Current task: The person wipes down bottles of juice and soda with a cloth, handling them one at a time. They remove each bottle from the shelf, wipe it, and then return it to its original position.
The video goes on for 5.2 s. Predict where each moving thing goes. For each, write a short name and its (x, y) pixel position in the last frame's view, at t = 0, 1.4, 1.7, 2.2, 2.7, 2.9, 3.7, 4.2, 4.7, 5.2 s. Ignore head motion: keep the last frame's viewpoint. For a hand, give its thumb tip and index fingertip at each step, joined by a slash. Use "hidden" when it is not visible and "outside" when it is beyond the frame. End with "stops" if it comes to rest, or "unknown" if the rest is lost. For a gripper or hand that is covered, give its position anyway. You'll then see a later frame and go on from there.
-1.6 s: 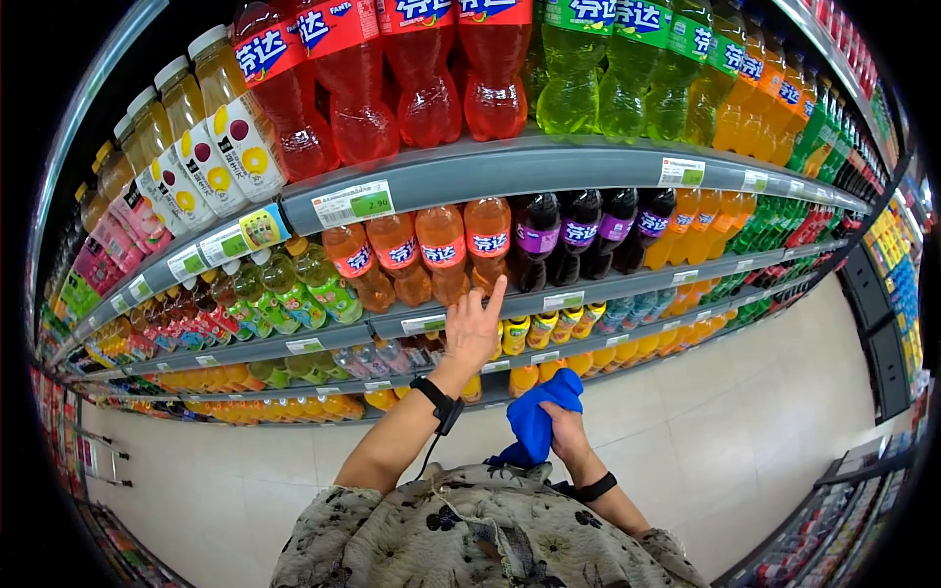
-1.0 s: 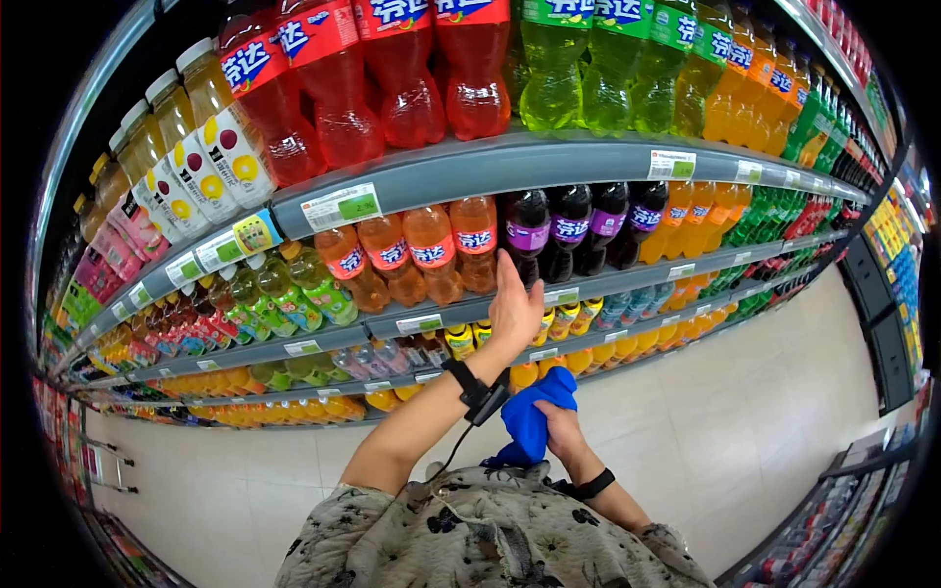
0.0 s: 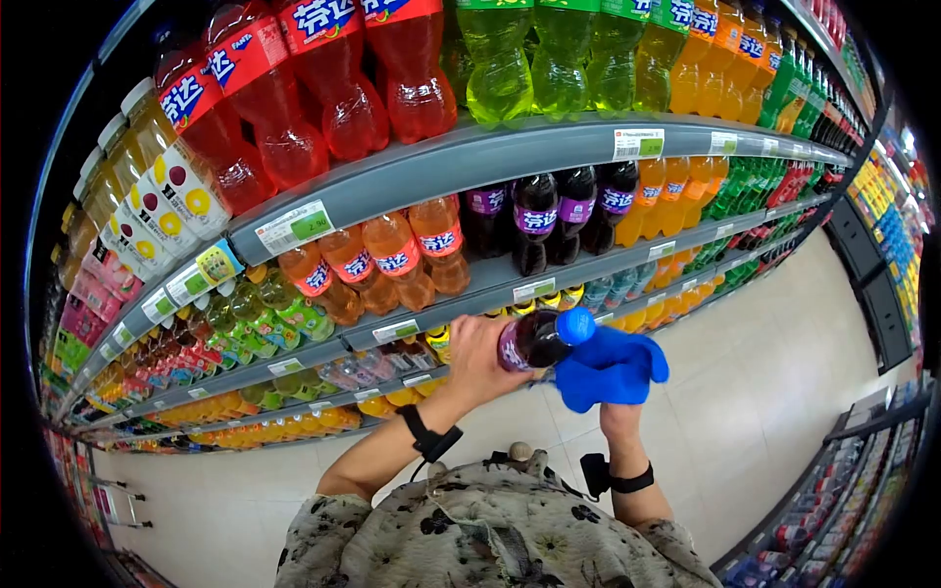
blue cloth: (609, 369) (510, 405) (538, 338) (512, 395) (508, 425) (530, 400) (566, 379) (575, 375) (576, 376) (582, 382)
grape Fanta bottle: (532, 341) (500, 348) (503, 377) (461, 334) (497, 358) (504, 338) (495, 251) (491, 236) (492, 230) (491, 228)
left hand: (526, 355)/(510, 311) (496, 395)/(463, 332) (506, 413)/(476, 352) (476, 392)/(430, 330) (504, 389)/(473, 333) (518, 375)/(485, 325) (524, 277)/(476, 245) (515, 253)/(463, 228) stops
right hand: (590, 371)/(601, 340) (470, 398)/(481, 364) (518, 348)/(533, 316) (471, 398)/(477, 355) (514, 366)/(494, 355) (524, 371)/(516, 358) (565, 363)/(562, 356) (575, 363)/(571, 353) (575, 363)/(571, 358) (582, 370)/(577, 360)

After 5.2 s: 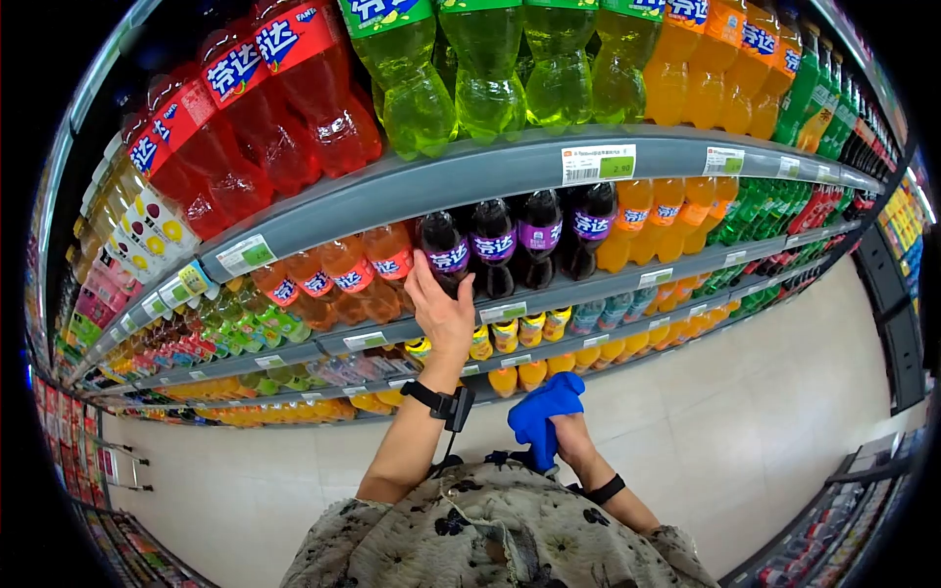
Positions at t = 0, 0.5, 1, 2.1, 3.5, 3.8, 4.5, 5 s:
blue cloth: (541, 415) (543, 417) (543, 419) (575, 413) (504, 440) (627, 428) (558, 432) (602, 427)
grape Fanta bottle: (493, 245) (493, 245) (493, 245) (510, 422) (487, 504) (577, 407) (532, 398) (507, 275)
left hand: (469, 273)/(413, 247) (467, 284)/(421, 255) (524, 279)/(472, 253) (513, 449)/(506, 405) (504, 522)/(500, 465) (594, 444)/(566, 392) (555, 427)/(516, 383) (540, 307)/(493, 277)
right hand: (542, 402)/(540, 391) (543, 404)/(542, 393) (545, 409)/(543, 397) (540, 418)/(546, 376) (517, 444)/(507, 398) (590, 436)/(586, 411) (553, 419)/(542, 401) (601, 414)/(599, 403)

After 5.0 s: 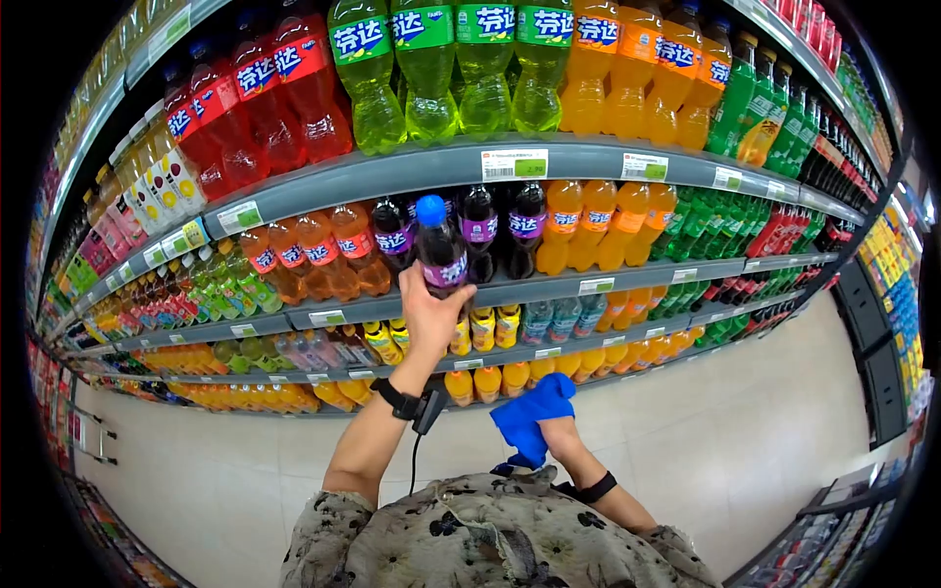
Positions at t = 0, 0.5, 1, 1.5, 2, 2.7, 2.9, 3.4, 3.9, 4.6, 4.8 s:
blue cloth: (529, 415) (550, 426) (549, 425) (549, 423) (555, 428) (560, 431) (566, 429) (578, 369) (566, 381) (525, 400) (530, 384)
grape Fanta bottle: (441, 256) (443, 233) stops
grape Fanta bottle: (478, 231) (478, 231) (478, 231) (478, 231) (478, 231) (491, 230) (489, 250) (527, 377) (509, 445) (514, 359) (522, 348)
left hand: (468, 288)/(430, 258) (463, 257)/(423, 230) (455, 256)/(418, 232) (459, 257)/(426, 239) (504, 250)/(462, 238) (506, 250)/(463, 238) (510, 259)/(463, 248) (531, 426)/(507, 364) (519, 467)/(522, 424) (520, 410)/(490, 353) (518, 405)/(497, 351)
right hand: (528, 400)/(528, 392) (553, 409)/(552, 406) (552, 407)/(550, 406) (550, 408)/(550, 402) (556, 412)/(558, 406) (563, 417)/(558, 412) (568, 413)/(564, 407) (522, 386)/(551, 335) (554, 371)/(555, 347) (491, 380)/(532, 338) (496, 369)/(532, 337)

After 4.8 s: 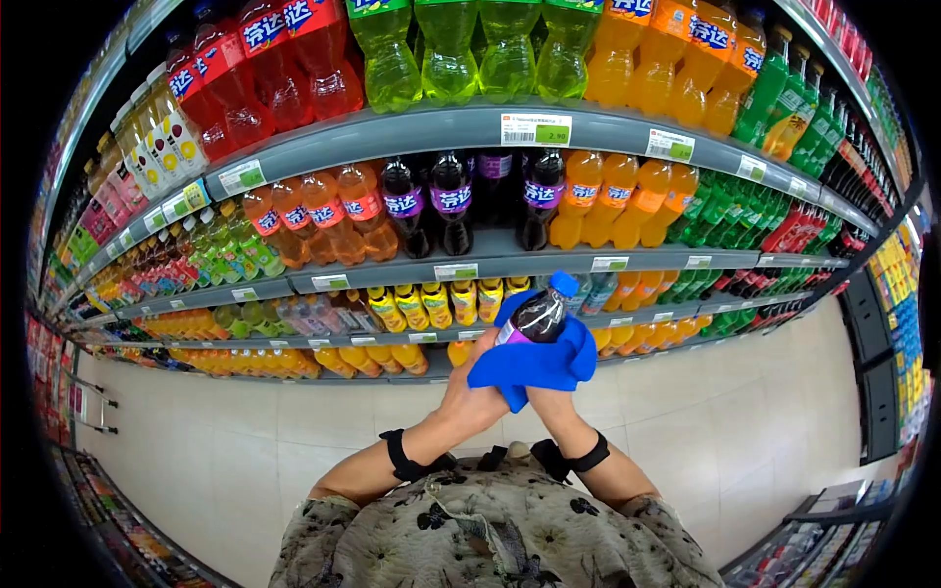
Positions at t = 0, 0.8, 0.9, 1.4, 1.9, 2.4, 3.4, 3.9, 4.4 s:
blue cloth: (538, 362) (521, 370) (509, 395) (526, 385) (540, 373) (569, 383) (603, 381) stops
grape Fanta bottle: (532, 323) (476, 313) (474, 312) (486, 333) (494, 286) (492, 208) (502, 195) stops
left hand: (525, 382)/(506, 325) (502, 354)/(474, 297) (499, 354)/(471, 296) (523, 378)/(490, 321) (528, 332)/(504, 299) (523, 228)/(482, 213) (516, 215)/(476, 188) (549, 226)/(517, 214) (552, 217)/(520, 211)
right hand: (504, 343)/(544, 312) (493, 386)/(494, 351) (498, 388)/(484, 362) (503, 389)/(502, 350) (526, 363)/(531, 341) (560, 365)/(558, 354) (593, 369)/(589, 359) stops

